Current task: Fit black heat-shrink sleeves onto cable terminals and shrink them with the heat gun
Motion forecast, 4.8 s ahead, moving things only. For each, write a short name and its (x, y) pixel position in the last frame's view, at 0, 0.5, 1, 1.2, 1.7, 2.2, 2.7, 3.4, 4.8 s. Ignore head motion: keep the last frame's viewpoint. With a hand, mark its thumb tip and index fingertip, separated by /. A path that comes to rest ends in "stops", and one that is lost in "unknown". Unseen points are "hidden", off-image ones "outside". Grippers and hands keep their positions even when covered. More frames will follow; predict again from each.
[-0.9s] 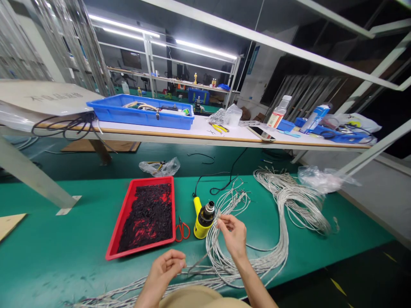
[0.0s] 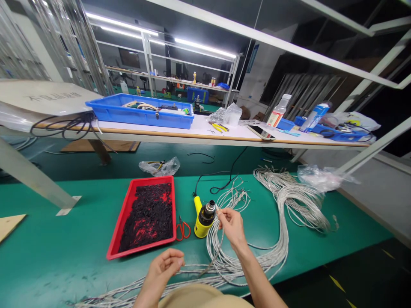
white cable with terminal: (221, 242) (227, 242) (214, 240) (212, 239) (212, 239) (214, 243) (215, 242) (214, 241) (221, 236)
right hand: (218, 211)/(217, 215) (224, 213)/(224, 217) (223, 212)/(222, 212) (221, 211)/(220, 213) (220, 212)/(219, 214) (217, 213)/(217, 213) (216, 213)/(215, 213) (220, 211)/(220, 211) (225, 206)/(222, 210)

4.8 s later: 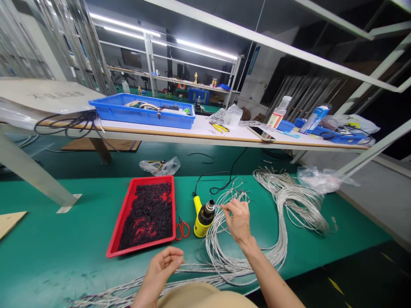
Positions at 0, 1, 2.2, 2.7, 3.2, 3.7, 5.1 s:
left hand: (184, 256)/(183, 254) (166, 251)/(166, 250) unknown
right hand: (224, 206)/(222, 210) (230, 214)/(232, 211) (171, 275)/(167, 274) (168, 273)/(167, 276) unknown

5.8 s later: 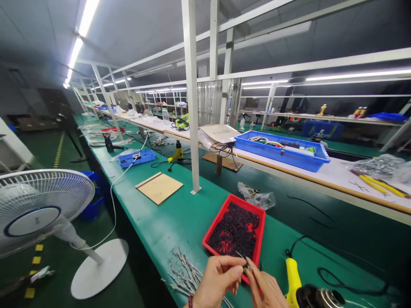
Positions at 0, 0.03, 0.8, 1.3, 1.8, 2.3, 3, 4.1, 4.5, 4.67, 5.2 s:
white cable with terminal: (245, 267) (245, 267) (245, 269) (251, 270) (252, 282) (248, 281) (250, 286) (248, 290) stops
small black heat-shrink sleeve: hidden hidden hidden hidden hidden hidden (226, 245) (232, 256) stops
left hand: (243, 266)/(244, 264) (243, 266)/(244, 264) (225, 241)/(226, 241) (240, 263)/(238, 259) (252, 272)/(255, 275) (247, 267)/(248, 272) (228, 242)/(227, 243) (229, 250)/(231, 249) (230, 249)/(231, 248) (230, 250)/(231, 248) (234, 248)/(231, 247)
right hand: (250, 273)/(250, 260) (249, 273)/(250, 261) (250, 280)/(246, 262) (257, 279)/(255, 262) (256, 279)/(244, 277) (251, 283)/(243, 286) (254, 289)/(246, 287) (253, 296)/(246, 291) (252, 295)/(246, 291) (252, 294)/(245, 290) (251, 292)/(244, 290)

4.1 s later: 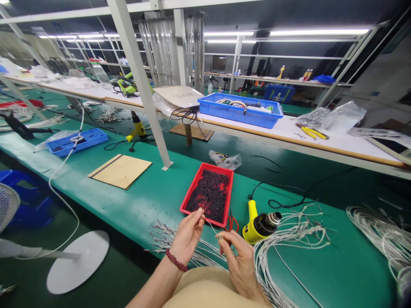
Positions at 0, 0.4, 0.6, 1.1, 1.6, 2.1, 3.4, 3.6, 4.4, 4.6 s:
white cable with terminal: (218, 237) (217, 237) (217, 238) (217, 237) (215, 237) (217, 235) (230, 231) (231, 232) (229, 237) (229, 239)
small black heat-shrink sleeve: (204, 216) (203, 215) (203, 215) (202, 217) (203, 219) (212, 227) (228, 228) (229, 229) (229, 231) (229, 233)
left hand: (201, 212)/(203, 210) (201, 211)/(202, 210) (202, 212)/(202, 210) (203, 210)/(201, 209) (204, 210)/(200, 209) (213, 217)/(207, 206) (232, 234)/(231, 234) (231, 232)/(230, 233) (230, 233)/(229, 236) (230, 235)/(229, 237)
right hand: (221, 240)/(216, 238) (221, 240)/(216, 239) (220, 239)/(215, 238) (220, 238)/(215, 238) (218, 237)/(213, 238) (220, 234)/(214, 235) (233, 232)/(228, 240) (234, 233)/(229, 237) (232, 240)/(225, 232) (229, 241)/(224, 234)

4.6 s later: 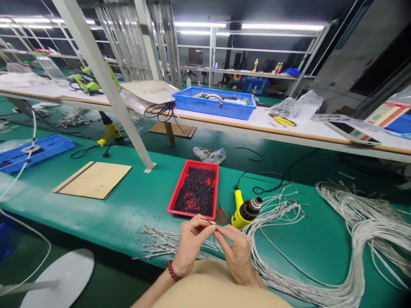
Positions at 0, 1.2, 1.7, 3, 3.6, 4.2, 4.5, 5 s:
white cable with terminal: (215, 231) (215, 235) (219, 234) (242, 239) (241, 240) (270, 244) (269, 243) (247, 246)
small black heat-shrink sleeve: (215, 225) (211, 222) (213, 221) (231, 222) (231, 223) (274, 213) (272, 207) (238, 220)
left hand: (216, 227)/(215, 230) (209, 218)/(210, 219) (210, 221)/(210, 217) (228, 219)/(226, 220) (228, 219)/(226, 221) (231, 229)/(227, 225) (229, 230)/(225, 226) (232, 219)/(231, 211)
right hand: (216, 233)/(210, 228) (217, 233)/(212, 231) (221, 232)/(215, 227) (240, 232)/(234, 233) (240, 233)/(233, 233) (278, 218)/(273, 218) (275, 212)/(271, 213) (242, 227)/(239, 232)

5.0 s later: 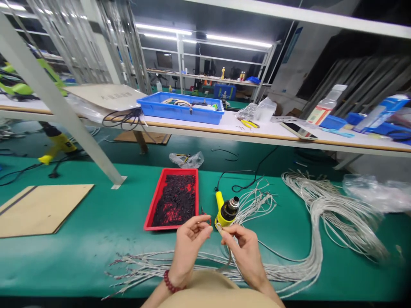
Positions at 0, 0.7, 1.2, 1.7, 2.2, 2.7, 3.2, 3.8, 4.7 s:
white cable with terminal: (228, 250) (227, 253) (244, 245) (240, 237) stops
small black heat-shrink sleeve: (217, 225) (216, 227) (241, 211) (243, 204) (241, 202) (241, 203) (246, 206) (246, 206) (243, 204)
left hand: (212, 226)/(210, 217) (207, 224)/(207, 224) (207, 230)/(205, 227) (209, 231)/(206, 230) stops
right hand: (222, 231)/(219, 237) (219, 234)/(218, 240) (243, 217)/(240, 218) (245, 208)/(242, 210) (243, 206)/(241, 208) (243, 207)/(241, 208) (247, 208)/(245, 211) (248, 209)/(246, 212) (245, 207)/(243, 209)

